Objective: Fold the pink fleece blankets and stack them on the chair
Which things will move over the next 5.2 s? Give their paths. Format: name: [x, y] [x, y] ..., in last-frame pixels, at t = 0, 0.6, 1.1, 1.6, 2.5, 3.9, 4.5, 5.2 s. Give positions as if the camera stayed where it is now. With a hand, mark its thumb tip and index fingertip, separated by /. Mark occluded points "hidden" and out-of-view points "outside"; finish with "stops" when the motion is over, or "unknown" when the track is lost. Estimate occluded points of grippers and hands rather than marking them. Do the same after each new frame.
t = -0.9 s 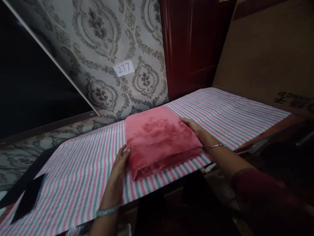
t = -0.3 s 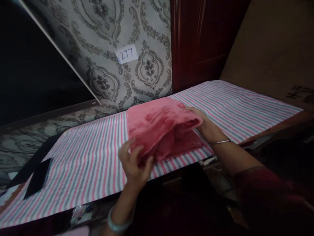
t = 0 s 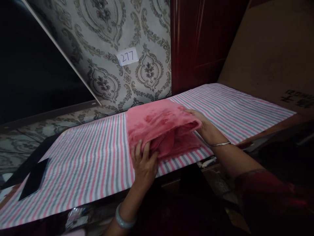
pink fleece blanket: [162, 129] [163, 129] [163, 128] [163, 128] [162, 129] [88, 129] [146, 145] [146, 131]
left hand: [155, 155]/[159, 151] [145, 157]/[149, 153] [150, 155]/[153, 150] [151, 151]/[155, 147] [156, 161]/[159, 150] unknown

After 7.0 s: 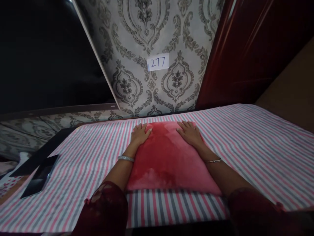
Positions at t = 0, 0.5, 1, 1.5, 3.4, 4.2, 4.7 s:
pink fleece blanket: [169, 156] [169, 156] [169, 156] [169, 156] [168, 149] [166, 155] [166, 155]
left hand: [151, 129]/[146, 123] [151, 132]/[146, 125] [165, 169]/[161, 151] [164, 169]/[160, 151] [131, 115]/[130, 116] [110, 175]/[120, 166] [158, 134]/[153, 126]
right hand: [177, 128]/[178, 123] [179, 134]/[179, 126] [168, 169]/[167, 152] [191, 165]/[190, 150] [194, 115]/[194, 116] [229, 173]/[217, 168] [168, 133]/[169, 125]

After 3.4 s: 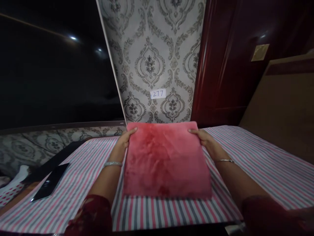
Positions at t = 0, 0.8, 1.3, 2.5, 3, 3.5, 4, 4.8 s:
left hand: [138, 129]/[137, 130] [118, 178]/[126, 172] [158, 147]/[154, 141] [151, 146]/[146, 142] [163, 175]/[166, 166] [171, 208]/[176, 185] [169, 204]/[175, 185] [152, 200]/[154, 180]
right hand: [185, 131]/[186, 133] [216, 179]/[206, 175] [166, 147]/[168, 140] [168, 147]/[169, 142] [163, 154]/[157, 150] [160, 147]/[157, 142] [161, 147]/[158, 141] [137, 152]/[134, 147]

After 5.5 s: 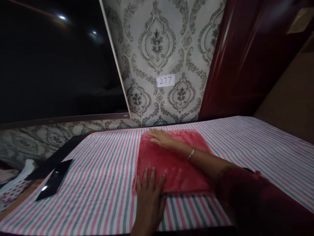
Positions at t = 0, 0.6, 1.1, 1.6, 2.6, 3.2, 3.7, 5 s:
pink fleece blanket: [173, 161] [173, 161] [173, 161] [173, 161] [173, 161] [174, 160] [175, 160] [176, 176]
left hand: [163, 193]/[164, 175] [208, 195]/[213, 174] [208, 198]/[212, 175] [207, 192]/[207, 173] [148, 157]/[143, 147] [145, 159]/[138, 153] [141, 164]/[131, 156] [160, 197]/[155, 187]
right hand: [150, 141]/[146, 133] [185, 149]/[179, 140] [188, 133]/[185, 130] [195, 145]/[189, 136] [212, 158]/[211, 147] [208, 154]/[209, 148] [208, 157]/[206, 147] [186, 141]/[183, 133]

